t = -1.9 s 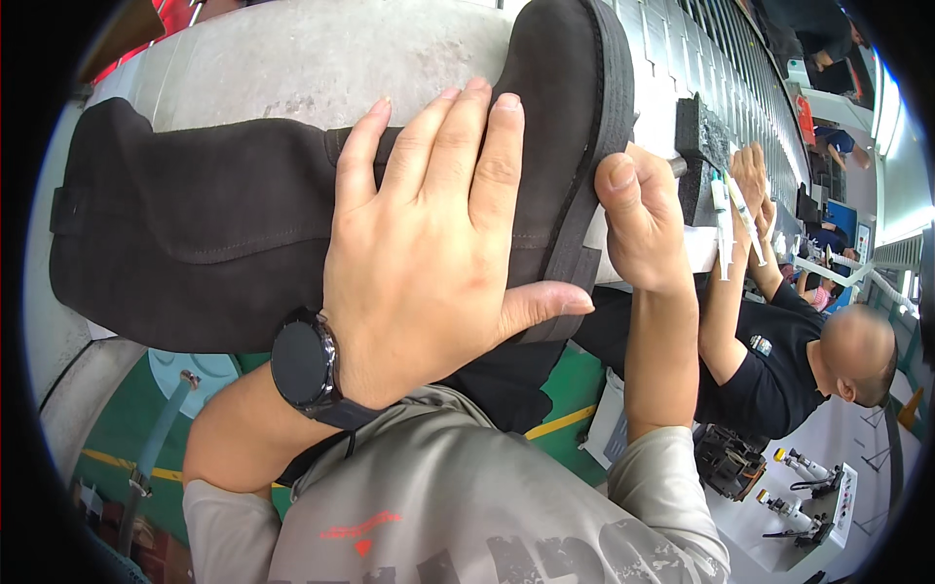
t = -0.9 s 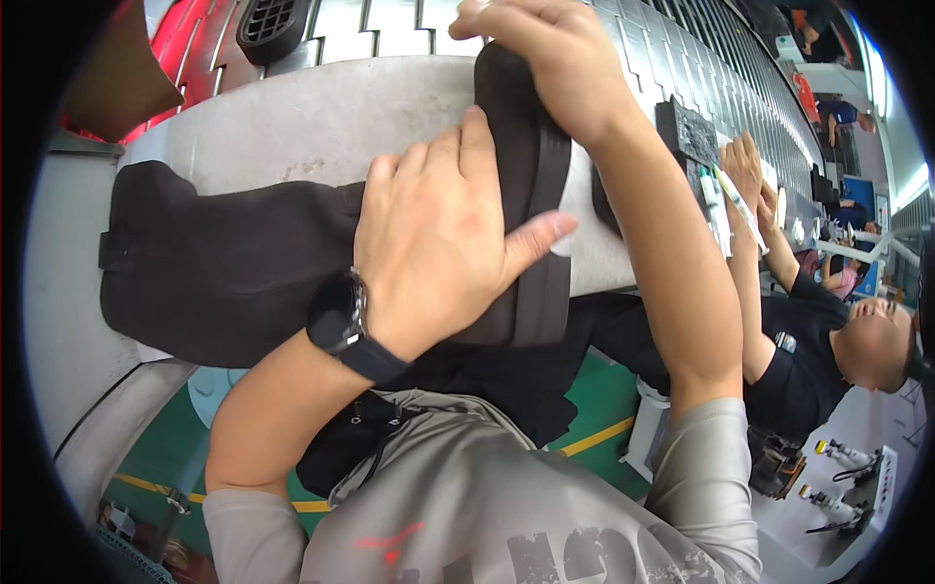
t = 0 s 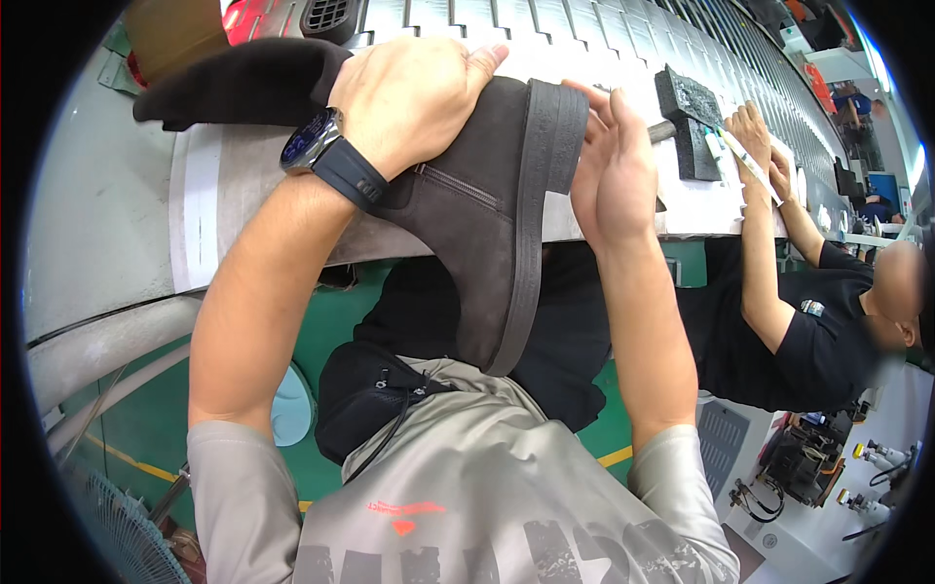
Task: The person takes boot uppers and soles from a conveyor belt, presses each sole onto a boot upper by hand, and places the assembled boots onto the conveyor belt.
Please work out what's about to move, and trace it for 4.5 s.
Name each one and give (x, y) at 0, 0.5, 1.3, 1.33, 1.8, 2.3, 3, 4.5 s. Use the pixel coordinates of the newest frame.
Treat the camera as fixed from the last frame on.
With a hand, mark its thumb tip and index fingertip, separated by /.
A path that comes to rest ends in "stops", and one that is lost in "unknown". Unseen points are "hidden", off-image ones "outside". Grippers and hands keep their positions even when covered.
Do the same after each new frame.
dark suede tall boot with sole: (446, 182) (456, 197) (468, 99) (471, 101) (475, 138) (477, 144) (453, 134) (588, 151)
left hand: (496, 54)/(455, 70) (500, 59)/(462, 89) (526, 227)/(568, 152) (530, 223)/(568, 153) (538, 235)/(586, 198) (538, 226)/(590, 193) (405, 210)/(430, 185) outside
right hand: (615, 87)/(567, 80) (521, 57)/(509, 71) (629, 110)/(573, 78) (625, 110)/(572, 78) (644, 155)/(588, 117) (651, 179)/(592, 145) (527, 50)/(532, 59) (467, 332)/(705, 198)

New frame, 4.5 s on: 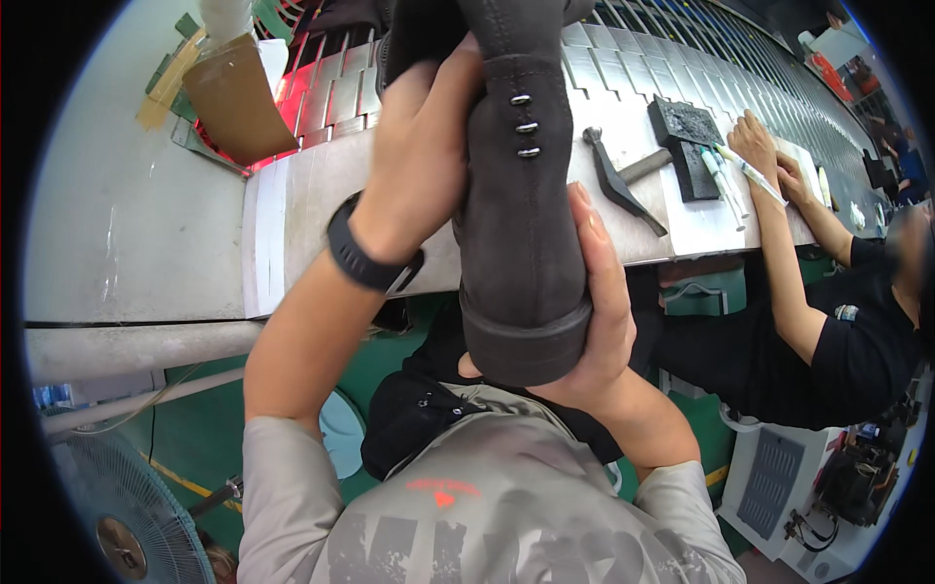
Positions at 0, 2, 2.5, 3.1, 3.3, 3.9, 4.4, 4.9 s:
dark suede tall boot with sole: (519, 190) (588, 346) (585, 331) (603, 345) (568, 325) (523, 190) (490, 63) (492, 16)
left hand: (477, 65)/(492, 53) (521, 274)/(492, 186) (522, 267)/(535, 202) (493, 168)/(549, 200) (470, 182)/(513, 204) (398, 250)/(389, 232) (415, 259)/(401, 244) (416, 262)/(402, 247)
right hand: (459, 341)/(607, 202) (537, 355)/(551, 317) (669, 53)/(668, 44) (488, 98)/(479, 68) (553, 120)/(560, 76) (522, 357)/(561, 270) outside (528, 8)/(547, 6)

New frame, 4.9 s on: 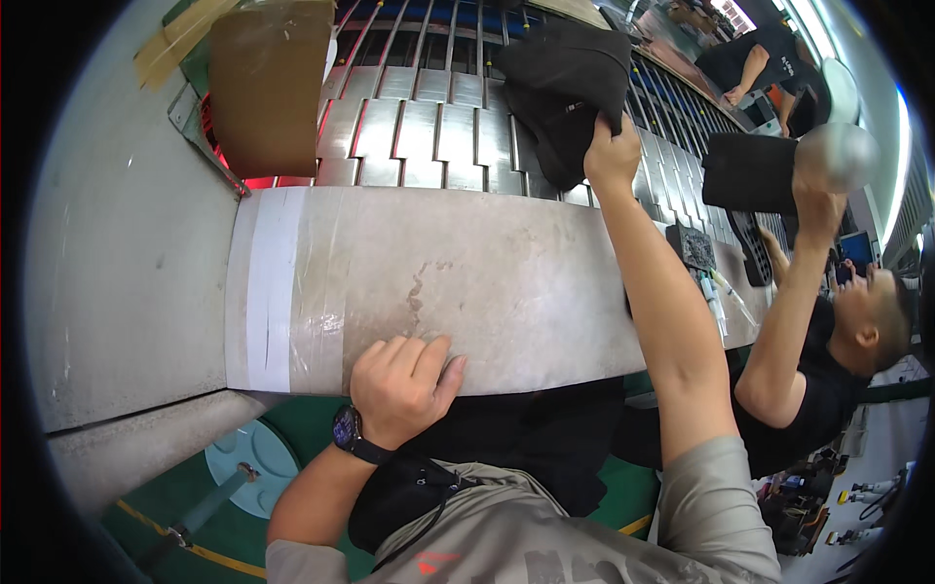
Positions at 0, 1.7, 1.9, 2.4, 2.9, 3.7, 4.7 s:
dark suede tall boot with sole: (567, 99) (583, 110) stops
black rubber sole: hidden hidden hidden (432, 118) (429, 244) (437, 249) (437, 249)
left hand: (454, 355)/(445, 340) (239, 86)/(220, 87) (286, 83)/(267, 75) (389, 144)/(384, 86) (412, 257)/(368, 215) (335, 23)/(314, 20) (322, 27)/outside
right hand: (598, 102)/(609, 102) (572, 362)/(569, 323) (563, 353)/(563, 318) (563, 315)/(569, 300) (569, 310)/(570, 302) (570, 339)/(574, 317) (551, 317)/(560, 303)

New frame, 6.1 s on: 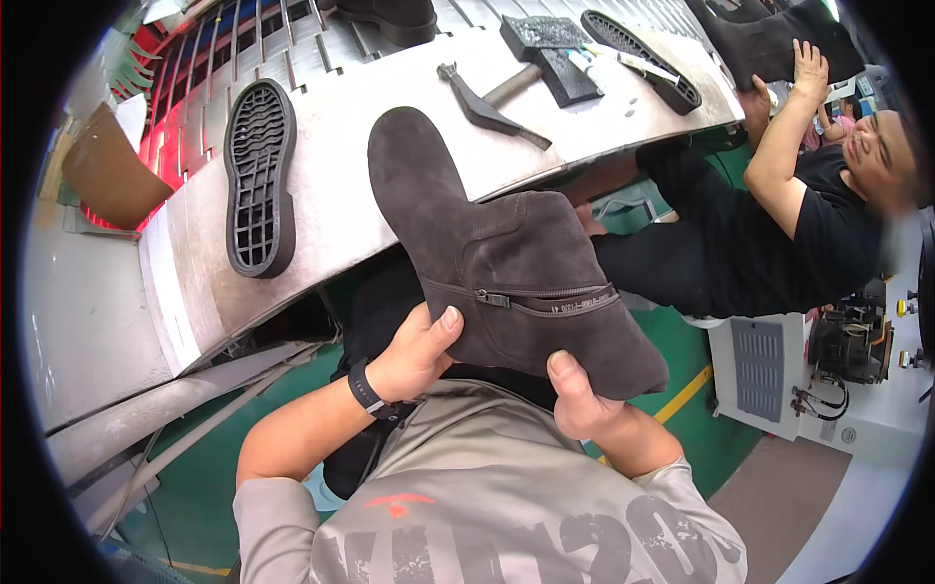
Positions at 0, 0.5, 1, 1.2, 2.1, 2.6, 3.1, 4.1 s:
black rubber sole: (260, 175) (260, 175) (260, 175) (260, 175) (260, 175) (264, 195) (322, 298) (325, 281)
dark suede boot upper with zipper: (504, 270) (507, 278) (529, 305) (552, 308) (541, 299) (512, 284) (516, 274) (473, 361)
left hand: (450, 303)/(493, 283) (452, 314)/(426, 320) (488, 321)/(448, 219) (526, 336)/(507, 237) (524, 303)/(479, 187) (240, 87)/(242, 88) (220, 244)/(290, 214) (188, 252)/(311, 188)
right hand: (554, 350)/(545, 310) (489, 274)/(460, 284) (570, 239)/(520, 250) (557, 234)/(519, 245) (532, 237)/(489, 251) (511, 245)/(466, 259) (502, 246)/(472, 257) (456, 316)/(413, 324)

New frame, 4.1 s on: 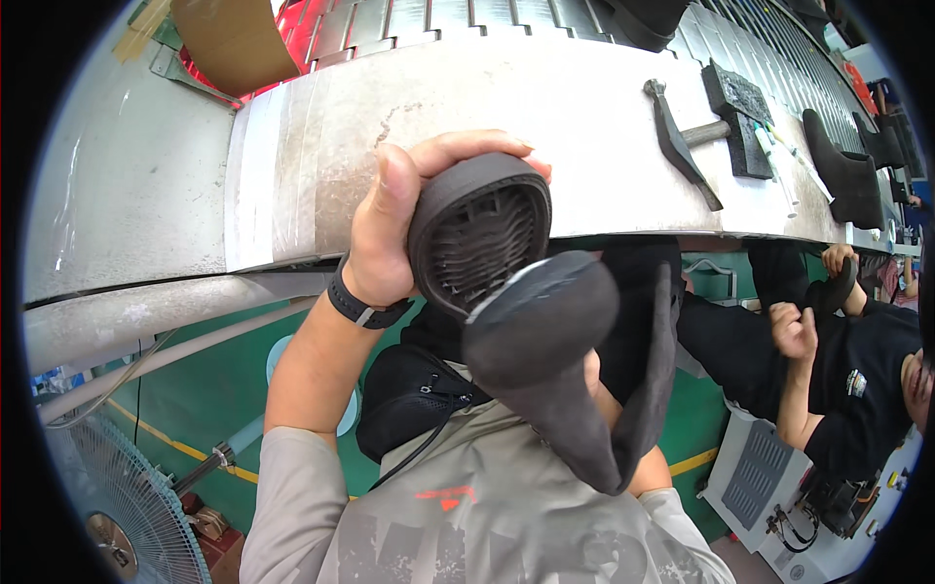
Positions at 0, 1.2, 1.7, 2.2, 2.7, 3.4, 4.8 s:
black rubber sole: (475, 241) (472, 238) (479, 236) (492, 238) (518, 220) (527, 222) (591, 256)
dark suede boot upper with zipper: (562, 372) (541, 359) (544, 352) (553, 346) (571, 343) (579, 333) (631, 353)
left hand: (339, 141)/(513, 139) (370, 165)/(542, 182) (394, 161)/(548, 182) (445, 160)/(558, 171) (524, 251)/(537, 179) (532, 217)/(535, 166) (611, 332)/(601, 157)
right hand: (565, 322)/(519, 312) (553, 314)/(513, 314) (564, 301)/(508, 289) (564, 301)/(509, 294) (580, 300)/(531, 288) (564, 306)/(537, 280) (574, 346)/(516, 341)

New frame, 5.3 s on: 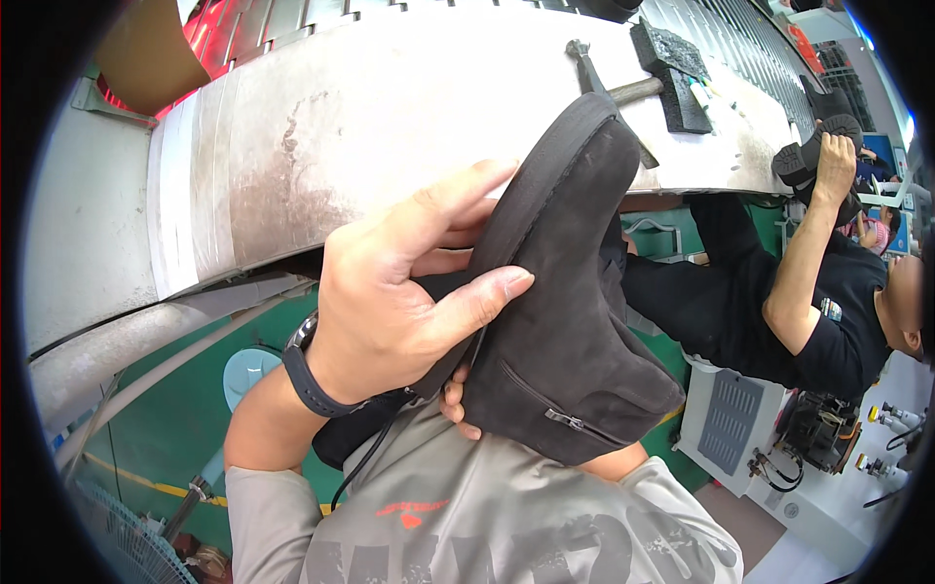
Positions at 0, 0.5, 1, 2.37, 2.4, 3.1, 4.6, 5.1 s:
black rubber sole: (508, 231) (488, 230) (478, 179) outside outside outside outside outside
dark suede boot upper with zipper: (562, 328) (555, 318) (550, 312) outside outside outside (452, 31) (451, 19)
left hand: (506, 265)/(496, 148) (496, 250)/(498, 159) (561, 231)/(522, 114) (550, 93)/outside (549, 94)/outside (542, 92)/outside (476, 54)/outside (474, 58)/outside
right hand: (511, 323)/(451, 346) (507, 320)/(458, 339) (505, 295)/(483, 281) outside outside outside outside outside

